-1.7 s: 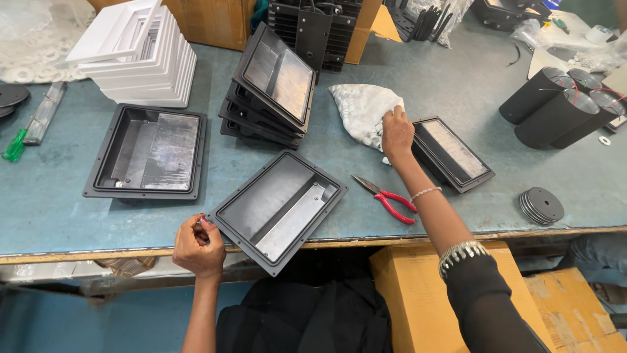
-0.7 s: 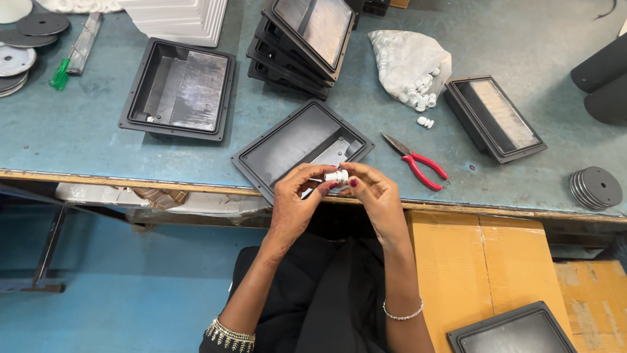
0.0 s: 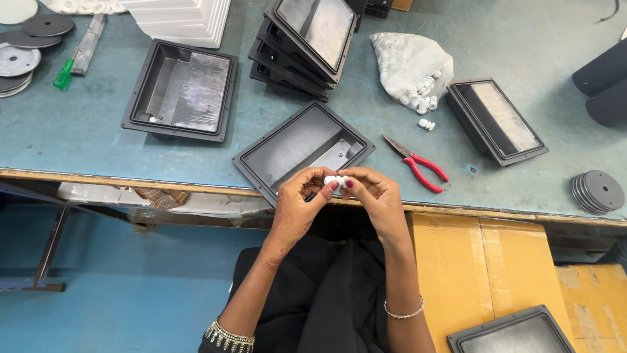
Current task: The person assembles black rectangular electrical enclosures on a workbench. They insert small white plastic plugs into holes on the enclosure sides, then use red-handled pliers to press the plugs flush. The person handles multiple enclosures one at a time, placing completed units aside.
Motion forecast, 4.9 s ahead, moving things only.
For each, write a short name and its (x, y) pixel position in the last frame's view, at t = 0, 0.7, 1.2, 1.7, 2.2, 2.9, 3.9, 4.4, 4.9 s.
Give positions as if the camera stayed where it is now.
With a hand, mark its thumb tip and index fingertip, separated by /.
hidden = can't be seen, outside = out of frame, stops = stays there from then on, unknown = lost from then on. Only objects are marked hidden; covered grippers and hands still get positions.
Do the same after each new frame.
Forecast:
black rectangular enclosure: (303, 152) (303, 152) (303, 152) (303, 152) (303, 152) (303, 152) (303, 152) (308, 165) (309, 164)
white plastic threaded plug: (333, 182) (323, 179) (312, 176) (309, 176) (329, 197) (376, 161) (383, 159) (382, 162) hidden
white plastic ring nut: (345, 181) (348, 183) (372, 166) (390, 154) (404, 144) stops
left hand: (335, 184)/(334, 175) (317, 177)/(323, 173) (300, 174)/(313, 171) (294, 181)/(305, 169) (312, 198)/(321, 166) (325, 223)/(328, 194) (315, 143)/(291, 105) (322, 172)/(295, 122) (318, 168)/(297, 121)
right hand: (346, 181)/(339, 171) (349, 189)/(349, 176) (391, 161)/(397, 158) (401, 157)/(401, 154) (332, 209)/(325, 187) (378, 167)/(386, 158) (379, 164)/(393, 158) (380, 162)/(389, 160) (365, 162)/(368, 160)

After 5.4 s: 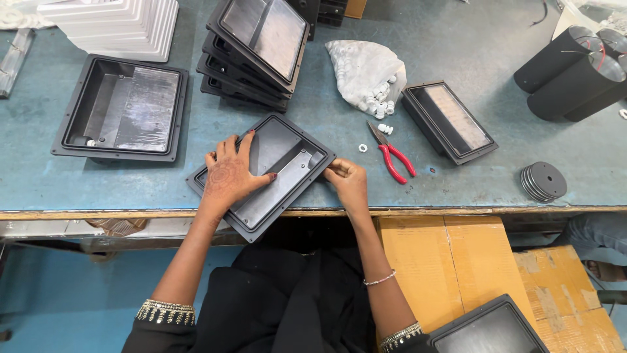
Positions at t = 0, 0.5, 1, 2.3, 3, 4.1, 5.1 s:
black rectangular enclosure: (263, 176) (262, 178) (261, 177) (261, 182) (265, 172) (267, 176) (291, 174)
left hand: (275, 180)/(248, 132) (275, 180)/(248, 132) (279, 177)/(261, 137) (315, 230)/(302, 210) (271, 193)/(257, 197) (273, 211)/(264, 229) (252, 193)/(235, 210)
right hand: (325, 170)/(324, 162) (327, 168)/(325, 165) (326, 171)/(341, 153) (326, 209)/(319, 188) (287, 228)/(297, 208) (268, 246)/(283, 217) (297, 234)/(308, 219)

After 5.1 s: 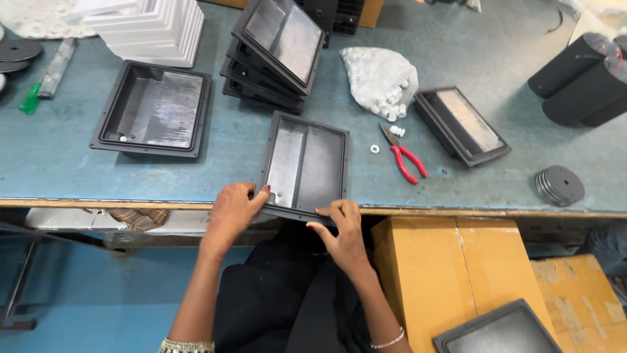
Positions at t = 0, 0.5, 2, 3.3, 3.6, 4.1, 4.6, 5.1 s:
white plastic ring nut: (374, 149) (374, 145) (265, 192) (258, 191) (259, 191) (249, 208) (255, 211) (260, 212)
left hand: (268, 187)/(252, 203) (272, 185)/(253, 206) (256, 182)/(271, 202) (253, 193)/(256, 191) (252, 194)/(253, 195) (247, 206)/(248, 201) (253, 206)/(254, 201) (255, 207)/(256, 203)
right hand: (311, 226)/(321, 212) (372, 147)/(382, 137) (278, 199)/(278, 190) (276, 193)/(275, 189) (277, 196)/(275, 189) (272, 206)/(271, 199) (278, 206)/(275, 199) (283, 209)/(276, 200)

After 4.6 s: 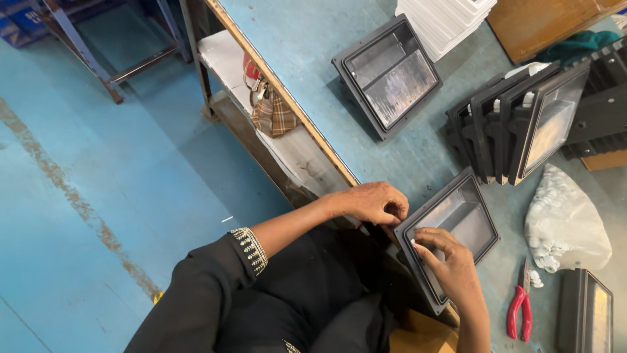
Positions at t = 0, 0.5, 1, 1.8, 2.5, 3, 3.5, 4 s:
black rectangular enclosure: (450, 231) (450, 231) (450, 231) (450, 231) (450, 231) (450, 231) (460, 222) (461, 220)
white plastic ring nut: (412, 242) (413, 245) (412, 244) (418, 244) (417, 243) (424, 240) stops
left hand: (394, 224)/(397, 220) (394, 226)/(396, 222) (393, 227)/(395, 221) (397, 225)/(399, 217) (399, 224)/(400, 218) (400, 219)/(402, 214) (420, 234)/(404, 224) (419, 230)/(410, 226)
right hand: (416, 247)/(416, 236) (415, 251)/(414, 237) (414, 250)/(416, 238) (419, 250)/(424, 236) (421, 250)/(422, 236) (426, 245)/(430, 237) stops

